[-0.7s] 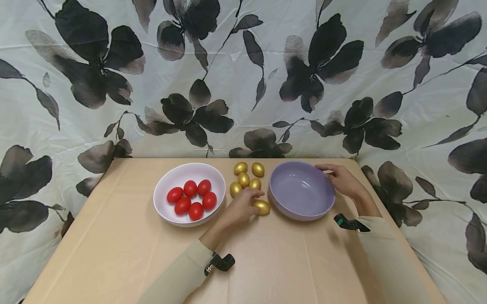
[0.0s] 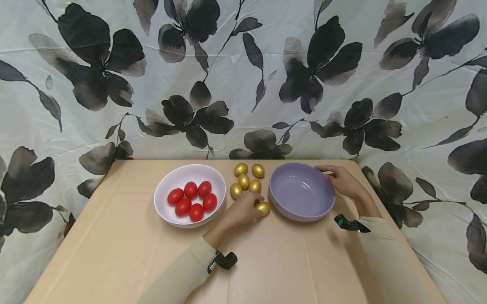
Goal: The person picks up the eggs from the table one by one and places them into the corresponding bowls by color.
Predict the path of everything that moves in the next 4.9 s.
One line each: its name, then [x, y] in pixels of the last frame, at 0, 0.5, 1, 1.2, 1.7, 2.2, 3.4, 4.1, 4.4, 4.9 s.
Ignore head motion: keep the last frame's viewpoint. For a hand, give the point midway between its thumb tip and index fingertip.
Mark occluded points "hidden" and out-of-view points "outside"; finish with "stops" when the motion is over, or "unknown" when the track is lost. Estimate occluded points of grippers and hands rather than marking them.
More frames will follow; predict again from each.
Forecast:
golden egg: [262, 208] [261, 205] [263, 192] [267, 187] [281, 181] [291, 184] [295, 198] stops
left hand: [263, 209] [263, 207] [265, 193] [269, 188] [283, 182] [293, 185] [299, 196] [266, 166] [256, 161] [245, 164]

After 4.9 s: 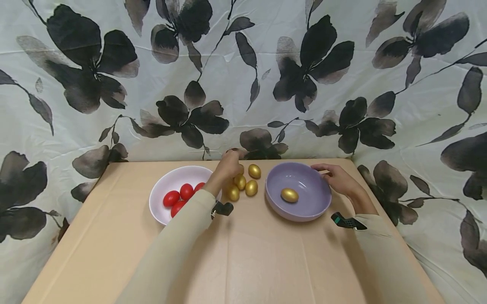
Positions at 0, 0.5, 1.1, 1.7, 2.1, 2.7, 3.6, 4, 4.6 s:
golden egg: [237, 170] [237, 170] [238, 169] [238, 161] [241, 160] [252, 160] [276, 174] [283, 182] [289, 192]
left hand: [240, 163] [237, 170] [236, 170] [234, 165] [241, 163] [253, 159] [278, 176] [285, 184] [291, 194]

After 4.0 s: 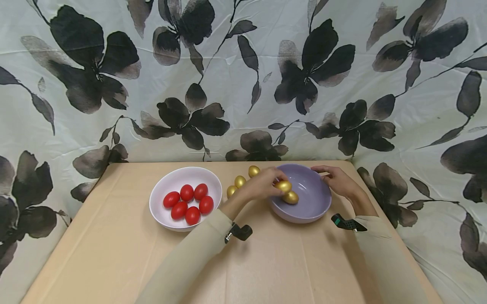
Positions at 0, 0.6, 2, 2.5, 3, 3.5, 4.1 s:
golden egg: [283, 187] [290, 197] [288, 207] stops
left hand: [286, 189] [291, 198] [283, 188] [269, 174] [260, 173] [257, 174] [252, 178]

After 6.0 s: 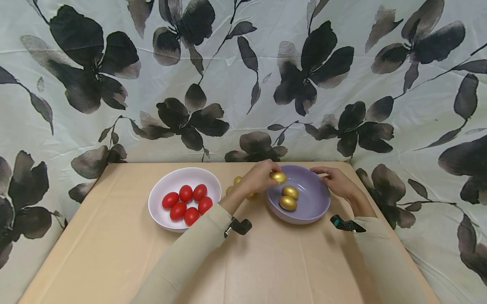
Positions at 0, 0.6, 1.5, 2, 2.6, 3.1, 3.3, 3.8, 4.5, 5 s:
golden egg: [279, 177] [283, 187] [285, 192] [284, 197] [286, 188] stops
golden egg: [238, 182] [238, 182] [238, 182] [238, 182] [238, 182] [238, 182] [238, 182] [241, 185] [242, 176] [247, 172]
left hand: [279, 178] [284, 188] [286, 192] [286, 193] [269, 177] [250, 176] [246, 177] [240, 184] [242, 179] [248, 174]

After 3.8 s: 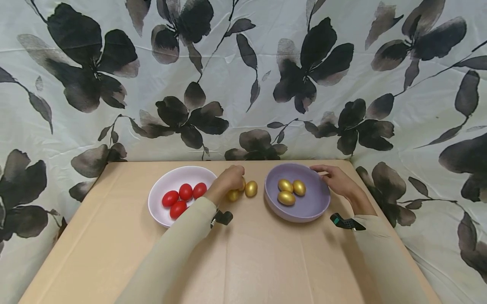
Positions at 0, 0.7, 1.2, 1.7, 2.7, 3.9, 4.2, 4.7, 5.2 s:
golden egg: [241, 183] [242, 174] [247, 171] [256, 170] [273, 179] [281, 192] stops
left hand: [240, 183] [242, 177] [248, 172] [257, 172] [274, 179] [283, 189] [278, 180] [257, 180] [253, 185]

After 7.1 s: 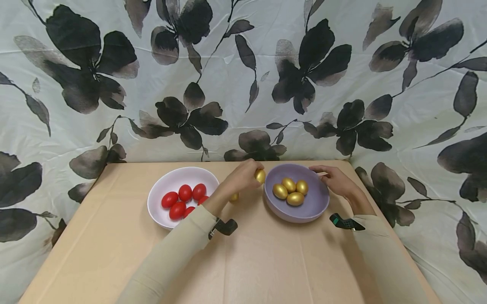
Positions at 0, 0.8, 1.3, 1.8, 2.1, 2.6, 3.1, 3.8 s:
golden egg: [260, 176] [275, 183] [280, 190] [284, 196] [284, 197] [282, 200] stops
left hand: [260, 177] [276, 183] [282, 189] [285, 196] [286, 197] [276, 183] [245, 184] [239, 190]

